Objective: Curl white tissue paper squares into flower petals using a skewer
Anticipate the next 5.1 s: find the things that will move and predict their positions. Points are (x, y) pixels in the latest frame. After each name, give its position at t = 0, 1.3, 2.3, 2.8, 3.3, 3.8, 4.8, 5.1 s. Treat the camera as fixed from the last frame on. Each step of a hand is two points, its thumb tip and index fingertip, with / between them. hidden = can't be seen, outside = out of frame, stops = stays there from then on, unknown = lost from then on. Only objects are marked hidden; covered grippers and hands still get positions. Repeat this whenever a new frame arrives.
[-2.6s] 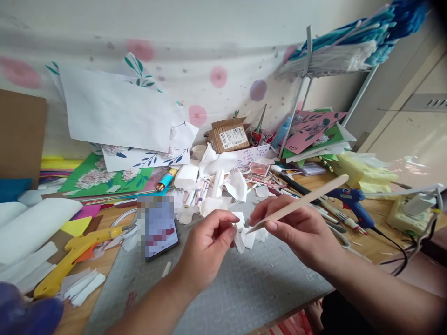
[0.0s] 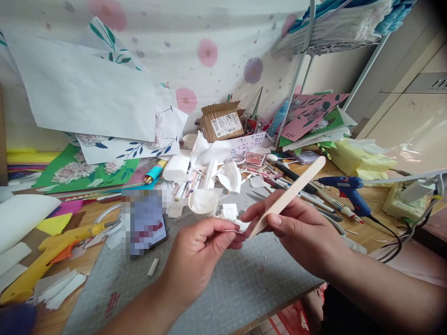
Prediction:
flat pointed wooden stick: (288, 196) (298, 197) (295, 205) (295, 206) (295, 206) (283, 185) (226, 145) (294, 180)
white tissue paper square: (237, 225) (235, 232) (236, 232) (232, 230) (234, 229) (235, 230) (243, 259) (238, 242)
left hand: (236, 231)/(239, 233) (240, 237)/(236, 236) (243, 247)/(239, 221) (241, 234)/(237, 221) (242, 238)/(237, 220) (237, 241)/(235, 218) (238, 258)/(253, 265) (243, 242)/(245, 240)
right hand: (269, 217)/(261, 220) (262, 224)/(263, 224) (255, 237)/(250, 238) (256, 239)/(250, 237) (256, 235)/(249, 239) (255, 217)/(253, 219) (211, 170)/(209, 171) (269, 202)/(268, 205)

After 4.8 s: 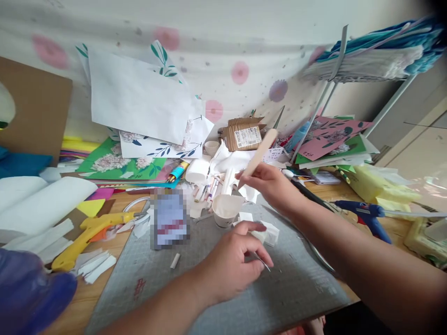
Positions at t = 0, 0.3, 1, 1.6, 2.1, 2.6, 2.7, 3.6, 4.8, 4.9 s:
flat pointed wooden stick: (258, 158) (327, 200) (340, 221) (343, 227) (338, 224) (349, 217) (355, 224) (324, 244) (276, 256) (278, 249)
white tissue paper square: (265, 265) (262, 249) (268, 247) (266, 249) (266, 250) (275, 242) (271, 246) (262, 243) (248, 259) (249, 260)
left hand: (260, 264)/(276, 273) (267, 249)/(269, 248) (270, 254)/(270, 254) (271, 256)/(269, 254) (277, 256)/(262, 252) (254, 246)/(251, 254) (262, 253)/(260, 269) (261, 250)/(263, 260) (233, 250)/(249, 256) (232, 250)/(250, 254)
right hand: (241, 179)/(239, 179) (301, 216)/(299, 218) (297, 246)/(296, 244) (292, 250)/(294, 248) (293, 251)/(297, 251) (300, 240)/(300, 243) (298, 245)/(300, 246) (280, 253)/(277, 258) (264, 268)/(258, 270) (267, 263)/(261, 264)

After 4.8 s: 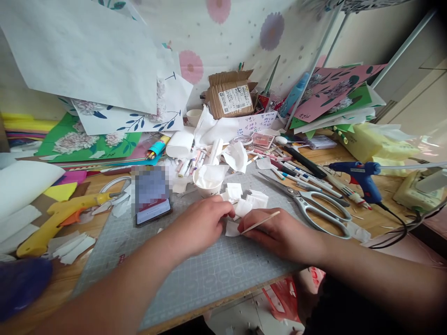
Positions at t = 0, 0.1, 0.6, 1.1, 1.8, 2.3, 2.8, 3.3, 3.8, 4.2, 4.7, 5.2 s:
flat pointed wooden stick: (260, 222) (263, 215) (311, 182) (344, 180) (349, 188) (345, 185) (344, 185) (342, 181) (336, 182) (352, 181) (330, 263) (329, 223)
white tissue paper square: (232, 228) (233, 229) (254, 221) (241, 223) (244, 220) (246, 221) (247, 221) (245, 219) (244, 220) (254, 217) (244, 205) (242, 205)
left hand: (217, 221)/(234, 224) (216, 221)/(235, 223) (249, 219)/(253, 224) (238, 219)/(250, 226) (239, 219)/(249, 228) (245, 222)/(252, 233) (244, 222)/(252, 232) (244, 220)/(250, 229) (245, 219)/(249, 231) (247, 233)/(249, 239) (249, 216)/(247, 227) (249, 212)/(248, 222)
right hand: (247, 235)/(241, 237) (250, 230)/(244, 231) (287, 210)/(286, 209) (290, 211)/(287, 210) (281, 217)/(282, 214) (284, 215)/(283, 215) (281, 216)/(281, 219) (283, 213)/(281, 214) (282, 216)/(276, 216) (286, 213)/(282, 212) (264, 230)/(259, 233) (263, 221)/(260, 223)

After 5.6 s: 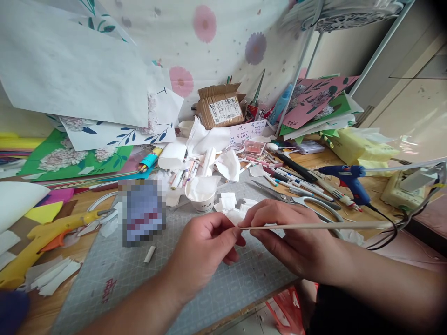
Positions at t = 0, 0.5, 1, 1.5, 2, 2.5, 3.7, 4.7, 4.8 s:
flat pointed wooden stick: (312, 226) (309, 233) (317, 258) (305, 196) (270, 121) (248, 129) (304, 200) (340, 216) (340, 216)
white tissue paper square: (235, 220) (232, 223) (233, 221) (238, 224) (236, 225) (235, 224) (238, 231) (234, 232) (234, 233)
left hand: (244, 227)/(241, 239) (236, 228)/(234, 236) (238, 228)/(231, 238) (232, 234)/(229, 240) (230, 235)/(228, 238) (230, 235)/(227, 238) (241, 232)/(243, 235) (241, 227)/(242, 234) (244, 227)/(243, 234)
right hand: (257, 233)/(255, 239) (253, 232)/(248, 236) (253, 246)/(246, 244) (260, 212)/(255, 215) (234, 154)/(235, 155) (225, 160)/(225, 160) (287, 235)/(284, 238) (270, 237)/(271, 239) (268, 236)/(270, 240)

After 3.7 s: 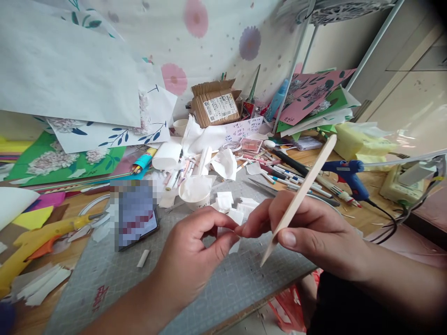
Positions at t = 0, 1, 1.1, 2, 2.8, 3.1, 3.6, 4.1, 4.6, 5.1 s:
flat pointed wooden stick: (299, 198) (338, 214) (338, 215) (339, 208) (315, 192) (311, 194) (313, 191) (331, 191) (298, 194) (314, 146)
white tissue paper square: (232, 233) (227, 234) (228, 235) (230, 236) (232, 228) (231, 232) (231, 227) (238, 231) (234, 231) (223, 218)
left hand: (236, 233)/(238, 236) (236, 228)/(237, 235) (238, 229)/(237, 236) (237, 232)/(240, 238) (240, 231)/(238, 240) (238, 232)/(237, 240) (233, 228)/(230, 212) (234, 226)/(238, 246) (235, 235)/(233, 244) (209, 221)/(206, 232)
right hand: (282, 237)/(278, 240) (264, 238)/(265, 241) (263, 238)/(264, 243) (265, 237)/(264, 239) (262, 229)/(258, 231) (263, 234)/(257, 234) (263, 228)/(259, 230) (263, 233)/(257, 234) (256, 226)/(250, 228) (285, 165)/(285, 168)

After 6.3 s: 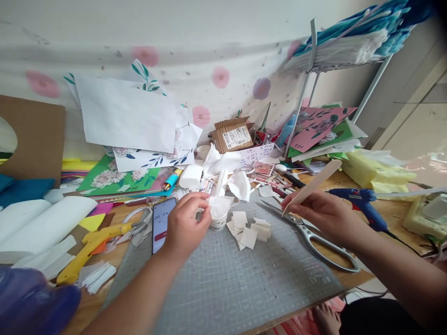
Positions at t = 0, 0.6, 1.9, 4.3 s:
flat pointed wooden stick: (312, 186) (340, 189) (267, 223) (280, 226)
white tissue paper square: (249, 238) (249, 238) (245, 247) hidden
left hand: (206, 206)/(208, 213) (205, 205)/(210, 195) (243, 252)/(247, 240) (235, 238)/(234, 249)
right hand: (287, 208)/(284, 207) (306, 212)/(298, 214) (259, 239)/(254, 238) (342, 217)/(337, 210)

